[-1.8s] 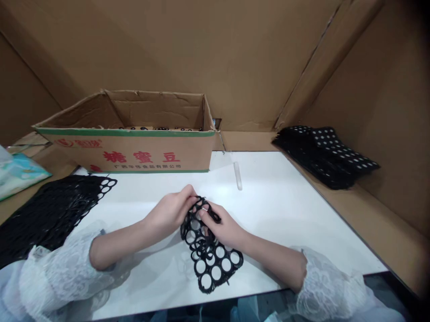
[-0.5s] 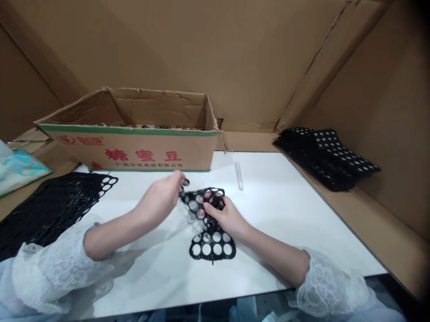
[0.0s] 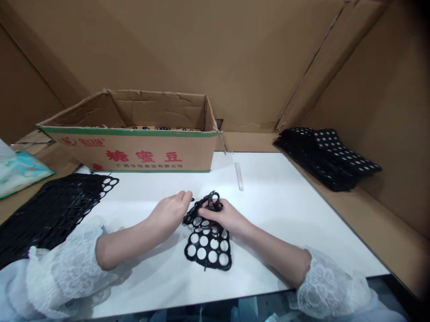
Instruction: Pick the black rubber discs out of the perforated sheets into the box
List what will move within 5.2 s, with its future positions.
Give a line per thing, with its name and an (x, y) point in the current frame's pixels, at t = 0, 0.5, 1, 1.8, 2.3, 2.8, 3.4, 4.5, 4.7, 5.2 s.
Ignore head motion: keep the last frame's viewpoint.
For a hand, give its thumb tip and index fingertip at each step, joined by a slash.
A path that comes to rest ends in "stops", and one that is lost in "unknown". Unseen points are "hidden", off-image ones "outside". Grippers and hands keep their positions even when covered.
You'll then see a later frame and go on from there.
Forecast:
left hand: (185, 205)/(188, 208) (201, 213)/(199, 210) (197, 202)/(198, 209) (179, 174)/(182, 179) (140, 99)/(126, 102) (202, 209)/(208, 199) (186, 181)/(186, 186) (199, 201)/(201, 204) (202, 205)/(204, 203) (201, 197)/(199, 204)
right hand: (200, 212)/(200, 212) (204, 207)/(205, 212) (200, 215)/(202, 216) (202, 210)/(202, 213) (201, 213)/(198, 209) (200, 212)/(196, 214) (205, 205)/(203, 209) (206, 205)/(203, 203) (208, 205)/(205, 203) (207, 205)/(206, 206)

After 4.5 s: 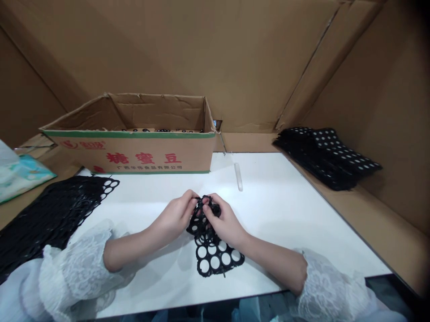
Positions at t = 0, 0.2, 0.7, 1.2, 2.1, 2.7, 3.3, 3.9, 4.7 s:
black rubber sheet with large open holes: (212, 239) (212, 239) (212, 240) (214, 248) (213, 227) (212, 234) (214, 230) (214, 230) (217, 213)
left hand: (198, 202)/(201, 205) (201, 206)/(203, 204) (200, 198)/(198, 205) (172, 170)/(172, 175) (197, 205)/(195, 210) (196, 197)/(194, 207) (185, 185)/(186, 188) (198, 208)/(200, 205) (147, 103)/(143, 104)
right hand: (205, 206)/(202, 205) (207, 207)/(204, 204) (206, 206)/(205, 207) (198, 213)/(199, 219) (207, 204)/(214, 198) (205, 207)/(208, 202) (204, 210)/(207, 200) (205, 204)/(208, 194) (217, 189)/(219, 185)

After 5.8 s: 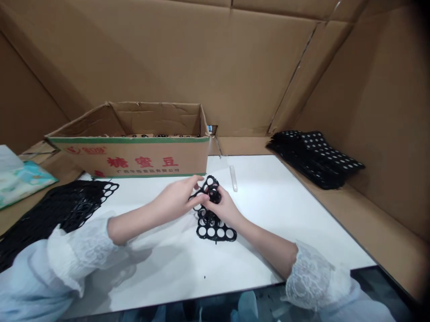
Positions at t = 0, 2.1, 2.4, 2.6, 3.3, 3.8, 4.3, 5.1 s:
black perforated rubber sheet filled with discs: hidden hidden (315, 148) (319, 147) (323, 148) (346, 140) (258, 151) (218, 222)
slim white trimming tool: (234, 178) (234, 178) (234, 178) (234, 178) (234, 178) (234, 178) (234, 178) (222, 179)
right hand: (202, 199)/(204, 191) (229, 169)/(229, 170) (323, 159)/(335, 153) (339, 162)/(347, 160) (302, 144)/(306, 141) (360, 100)/(351, 94) (354, 69)/(348, 37) (229, 182)/(230, 171)

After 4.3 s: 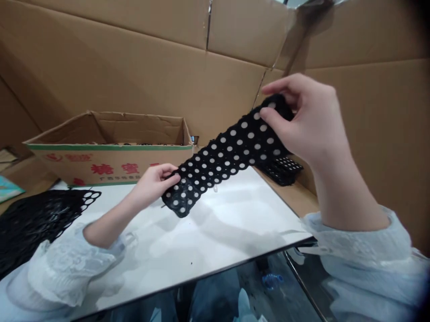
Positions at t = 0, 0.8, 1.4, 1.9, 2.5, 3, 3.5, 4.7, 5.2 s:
black perforated rubber sheet filled with discs: (227, 154) (202, 215) (203, 208) (204, 209) stops
slim white trimming tool: (216, 187) (204, 183) (193, 180) (187, 192) (187, 190) (186, 186) (172, 196) (172, 193) (175, 196)
left hand: (182, 179)/(183, 174) (169, 212)/(172, 210) (172, 200)/(168, 203) (170, 200)/(168, 202) (173, 191)/(173, 195) (174, 188)/(172, 189) (169, 183)/(181, 187) (168, 181)/(178, 184) (173, 182)/(179, 191)
right hand: (266, 112)/(263, 96) (211, 184)/(211, 175) (195, 173)/(187, 182) (183, 191)/(182, 193) (183, 191)/(179, 191) (191, 183)/(187, 186) (176, 202)/(176, 211) (175, 201)/(172, 209) (176, 201)/(176, 212)

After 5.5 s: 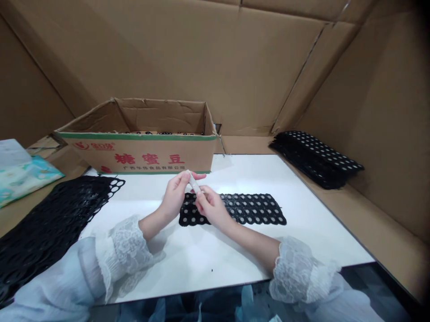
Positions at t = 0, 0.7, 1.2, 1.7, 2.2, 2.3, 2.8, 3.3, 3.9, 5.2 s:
slim white trimming tool: (196, 186) (205, 183) (213, 186) (209, 196) (211, 195) (211, 198) (207, 202) (216, 193) (208, 203) (213, 198)
left hand: (190, 174)/(198, 179) (195, 180)/(196, 179) (188, 199)/(186, 195) (189, 198)/(189, 195) (192, 196)/(186, 200) (192, 195)/(186, 199) (191, 197)/(186, 203) (192, 195)/(189, 199) (191, 195)/(184, 201) (190, 201)/(185, 204)
right hand: (199, 192)/(195, 194) (212, 183)/(209, 181) (208, 185)/(208, 185) (202, 196)/(199, 199) (203, 193)/(201, 200) (201, 194)/(201, 201) (196, 196)/(198, 199) (204, 191)/(205, 199) (198, 195)/(199, 197) (200, 196)/(202, 207)

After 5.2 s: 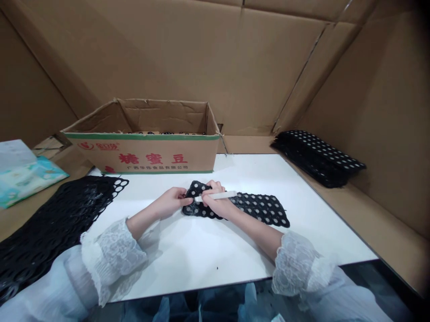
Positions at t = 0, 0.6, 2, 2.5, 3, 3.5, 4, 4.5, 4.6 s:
slim white trimming tool: (216, 197) (212, 198) (214, 197) (206, 205) (212, 202) (214, 197) (211, 195) (209, 200) (213, 198)
left hand: (194, 200)/(189, 203) (194, 200)/(191, 204) (191, 196)/(186, 204) (192, 198)/(191, 204) (190, 194)/(187, 201) (190, 203)/(181, 207) (189, 200)/(184, 206) (189, 197)/(182, 202) (187, 196)/(181, 201)
right hand: (203, 196)/(205, 206) (201, 196)/(202, 204) (199, 196)/(201, 206) (194, 198)/(197, 200) (199, 197)/(202, 198) (197, 197)/(202, 205) (197, 196)/(198, 205) (196, 196)/(200, 205) (198, 194)/(202, 202)

